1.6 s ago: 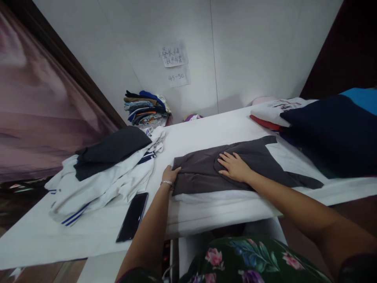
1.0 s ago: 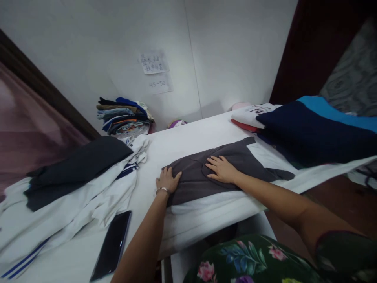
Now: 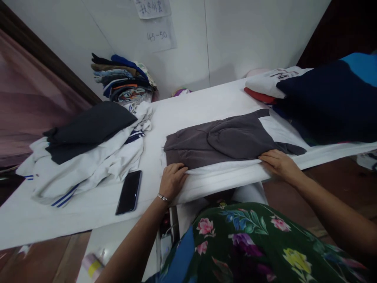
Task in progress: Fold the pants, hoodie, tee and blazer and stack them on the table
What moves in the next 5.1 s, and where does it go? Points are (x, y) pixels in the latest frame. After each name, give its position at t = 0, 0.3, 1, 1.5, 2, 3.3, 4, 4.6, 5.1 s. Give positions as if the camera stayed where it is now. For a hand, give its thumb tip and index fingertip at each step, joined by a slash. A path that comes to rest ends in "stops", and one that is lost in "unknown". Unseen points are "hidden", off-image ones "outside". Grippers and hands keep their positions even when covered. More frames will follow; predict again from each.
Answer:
left hand: (186, 173)/(188, 169) (187, 174)/(190, 171) (177, 174)/(183, 167) (174, 175)/(181, 173) (177, 176)/(178, 172) (173, 174)/(171, 176) (165, 172)/(159, 179) (184, 152)/(177, 142) (188, 154)/(181, 146)
right hand: (262, 162)/(256, 159) (263, 159)/(257, 158) (253, 164)/(249, 162) (248, 166)/(243, 166) (224, 172)/(220, 169) (225, 178)/(222, 174) (208, 193)/(198, 184) (219, 152)/(215, 142) (231, 131)/(231, 123)

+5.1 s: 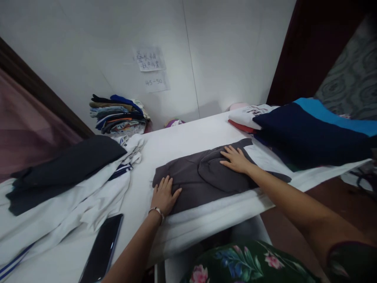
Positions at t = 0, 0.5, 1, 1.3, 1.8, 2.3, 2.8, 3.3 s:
left hand: (179, 189)/(173, 180) (216, 173)/(208, 162) (216, 175)/(206, 164) (216, 175)/(206, 164) (214, 175)/(206, 164) (213, 174)/(205, 163) (178, 177)/(171, 172) (155, 180)/(152, 184)
right hand: (220, 162)/(220, 154) (221, 161)/(220, 154) (240, 146)/(242, 143) (220, 143)/(219, 143) (198, 149)/(200, 147) (232, 148)/(231, 142) (218, 163)/(215, 153) (211, 176)/(208, 164)

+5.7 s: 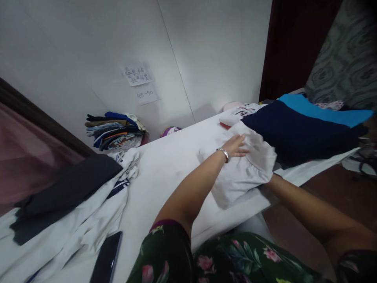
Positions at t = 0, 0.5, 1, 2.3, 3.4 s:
white printed tee with dark gray sleeves: (240, 167) (241, 171) (237, 172) (235, 172) (213, 179)
left hand: (246, 137)/(240, 136) (252, 166)/(243, 154) (250, 173)/(245, 160) (213, 160)/(207, 158) (194, 176)/(184, 173)

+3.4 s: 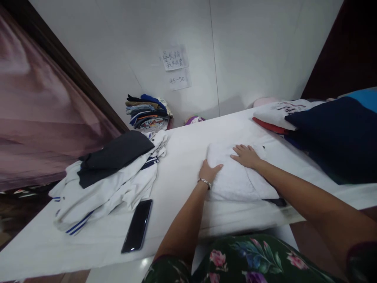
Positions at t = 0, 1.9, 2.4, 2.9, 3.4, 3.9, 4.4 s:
white printed tee with dark gray sleeves: (240, 174) (239, 172) (221, 116) (233, 169) (234, 166) (234, 165) (234, 168)
left hand: (222, 165)/(210, 161) (218, 160)/(213, 161) (203, 135)/(194, 123) (203, 169)/(208, 161) (225, 180)/(222, 164) (236, 194)/(237, 179) (233, 196)/(234, 186)
right hand: (232, 156)/(233, 150) (243, 147)/(244, 143) (250, 117)/(245, 103) (260, 191)/(249, 186) (245, 175)/(244, 163) (262, 168)/(264, 160) (267, 176)/(261, 170)

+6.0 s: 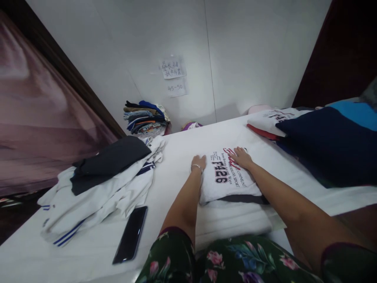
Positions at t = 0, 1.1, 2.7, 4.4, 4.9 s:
white printed tee with dark gray sleeves: (230, 176) (234, 176) (232, 176) (220, 143) (224, 137)
left hand: (206, 157)/(204, 156) (215, 177)/(209, 169) (212, 169)/(211, 168) (215, 158)/(213, 159) unknown
right hand: (230, 154)/(232, 151) (221, 203)/(211, 196) (233, 205)/(226, 185) (236, 130)/(228, 126) (246, 106)/(241, 106)

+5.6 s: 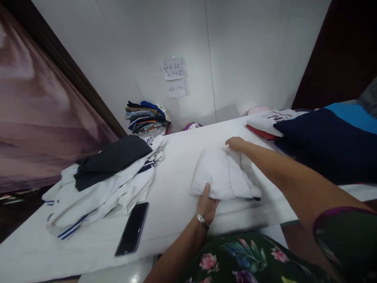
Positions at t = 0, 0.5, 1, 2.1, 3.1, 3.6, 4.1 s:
white printed tee with dark gray sleeves: (224, 175) (226, 175) (226, 173) (232, 173) (232, 176) (231, 175) (234, 176)
left hand: (209, 184)/(212, 181) (209, 186)/(211, 183) (203, 171)/(205, 176) (209, 172)/(212, 178) (214, 176)/(215, 178) (210, 170)/(215, 175) (218, 176)/(218, 175)
right hand: (226, 147)/(224, 146) (224, 170)/(221, 160) unknown

